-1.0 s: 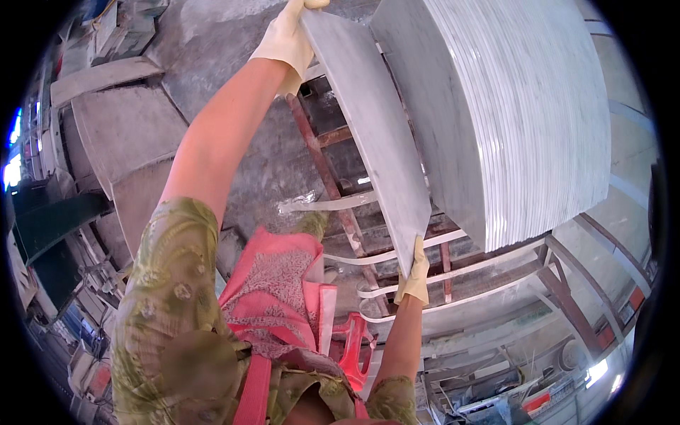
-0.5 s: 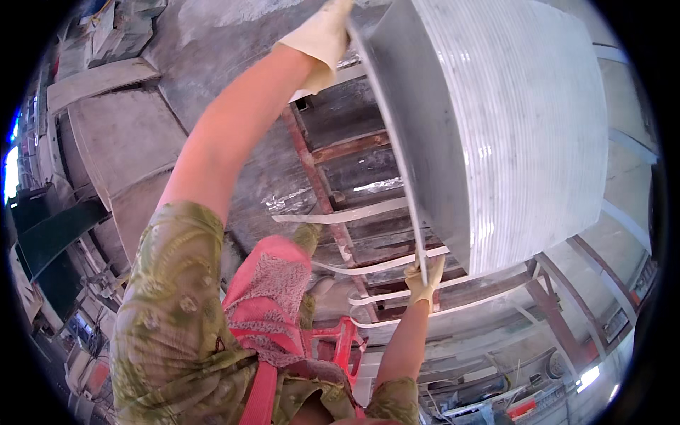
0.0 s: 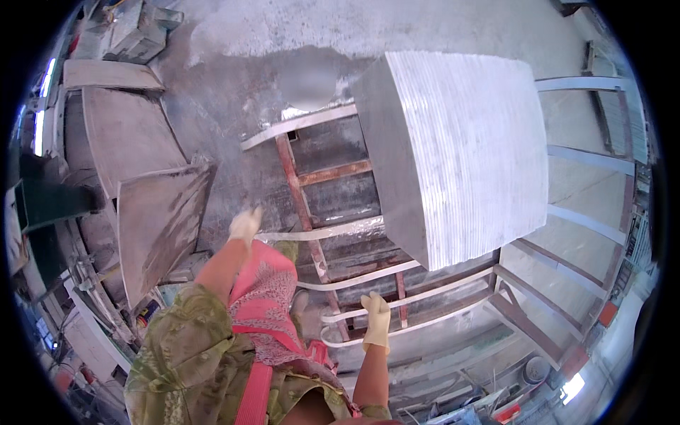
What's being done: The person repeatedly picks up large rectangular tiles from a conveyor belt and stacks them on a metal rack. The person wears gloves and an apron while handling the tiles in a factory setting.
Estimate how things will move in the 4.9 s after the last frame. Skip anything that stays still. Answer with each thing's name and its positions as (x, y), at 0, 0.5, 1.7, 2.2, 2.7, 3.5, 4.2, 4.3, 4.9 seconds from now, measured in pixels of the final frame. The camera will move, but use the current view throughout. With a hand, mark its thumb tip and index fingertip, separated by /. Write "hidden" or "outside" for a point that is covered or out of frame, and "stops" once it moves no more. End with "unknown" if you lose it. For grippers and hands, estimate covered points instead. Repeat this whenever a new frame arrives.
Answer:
left hand: (258, 207)/(255, 212) (214, 265)/(214, 259) (159, 383)/(154, 381) stops
right hand: (377, 297)/(372, 293) (375, 298)/(375, 288) (215, 365)/(214, 353) (252, 351)/(252, 344) (242, 339)/(242, 330) (250, 346)/(250, 345) (253, 345)/(256, 347) stops

